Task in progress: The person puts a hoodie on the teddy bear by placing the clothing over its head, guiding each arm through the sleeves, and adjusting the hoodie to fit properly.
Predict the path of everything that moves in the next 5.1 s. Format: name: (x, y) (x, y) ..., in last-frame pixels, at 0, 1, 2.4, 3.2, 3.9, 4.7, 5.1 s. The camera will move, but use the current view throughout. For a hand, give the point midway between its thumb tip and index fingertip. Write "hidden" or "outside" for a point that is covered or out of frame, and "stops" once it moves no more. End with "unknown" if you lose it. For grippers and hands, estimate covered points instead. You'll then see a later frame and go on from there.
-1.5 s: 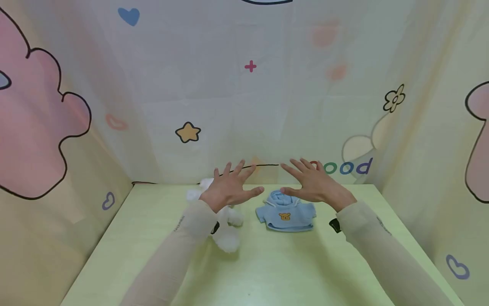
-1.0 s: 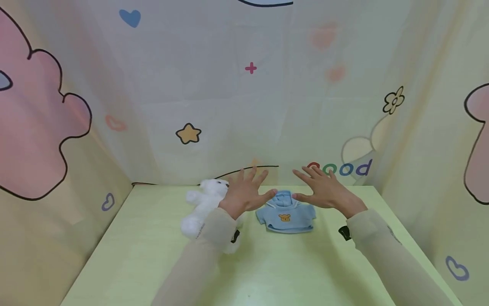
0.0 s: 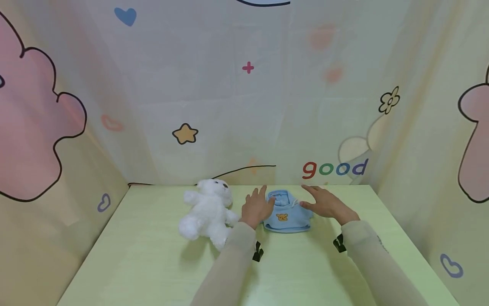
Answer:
small blue hoodie: (285, 214) (283, 215) (286, 198) (269, 179) (244, 177) (223, 192) (218, 197)
left hand: (271, 188) (267, 206) (266, 186) (250, 166) (228, 163) (210, 175) (206, 181)
right hand: (300, 192) (296, 205) (301, 187) (287, 170) (264, 168) (244, 185) (240, 191)

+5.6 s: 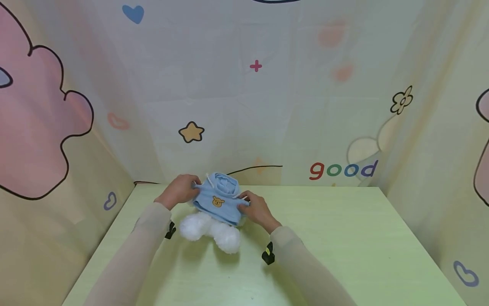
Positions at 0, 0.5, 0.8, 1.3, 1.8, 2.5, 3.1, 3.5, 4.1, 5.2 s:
white teddy bear: (212, 227) (210, 226) (212, 228) (239, 232) (260, 238) (264, 240) (270, 236) stops
small blue hoodie: (220, 200) (218, 200) (220, 202) (240, 205) (257, 209) (259, 211) (262, 213) (259, 213) (260, 211) (259, 208)
left hand: (206, 185) (204, 189) (206, 190) (225, 196) (240, 204) (248, 213) (251, 223) (248, 224) (254, 221) (251, 213)
right hand: (242, 198) (239, 201) (241, 203) (261, 203) (280, 206) (281, 204) (275, 223) (275, 222) (272, 218) (274, 213)

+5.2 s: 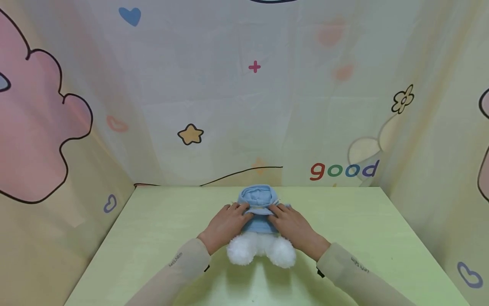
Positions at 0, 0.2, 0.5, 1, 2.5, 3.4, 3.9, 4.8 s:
white teddy bear: (261, 243) (261, 243) (261, 243) (261, 243) (261, 243) (261, 243) (261, 243) (272, 235)
small blue hoodie: (259, 210) (260, 209) (261, 205) (262, 182) (266, 176) (265, 186) stops
left hand: (251, 214) (252, 210) (251, 202) (254, 181) (261, 178) (257, 187) (261, 185) (261, 196)
right hand: (274, 215) (275, 210) (276, 202) (278, 181) (280, 177) (276, 190) (277, 192) (279, 198)

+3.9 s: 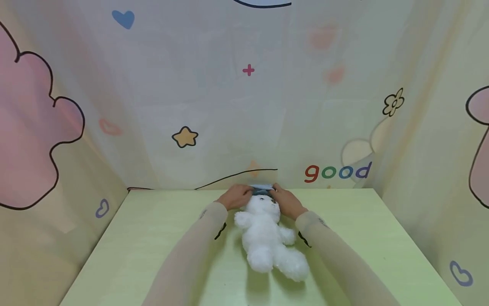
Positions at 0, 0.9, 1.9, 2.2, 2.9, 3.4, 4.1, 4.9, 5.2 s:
white teddy bear: (265, 235) (263, 235) (260, 233) (260, 231) (262, 235) (260, 234) (255, 230) stops
small blue hoodie: (261, 190) (259, 191) (257, 192) (256, 193) (256, 199) (255, 198) (253, 198) stops
left hand: (256, 188) (256, 199) (252, 202) (251, 202) (250, 206) (246, 204) (244, 207) stops
right hand: (272, 194) (274, 200) (268, 203) (267, 206) (268, 210) (271, 207) (269, 208) stops

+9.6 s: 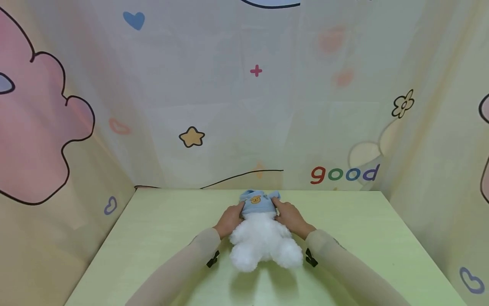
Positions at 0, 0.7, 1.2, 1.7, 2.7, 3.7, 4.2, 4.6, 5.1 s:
white teddy bear: (263, 235) (261, 236) (263, 238) (263, 238) (264, 239) (262, 238) (262, 237) (255, 234) (252, 237)

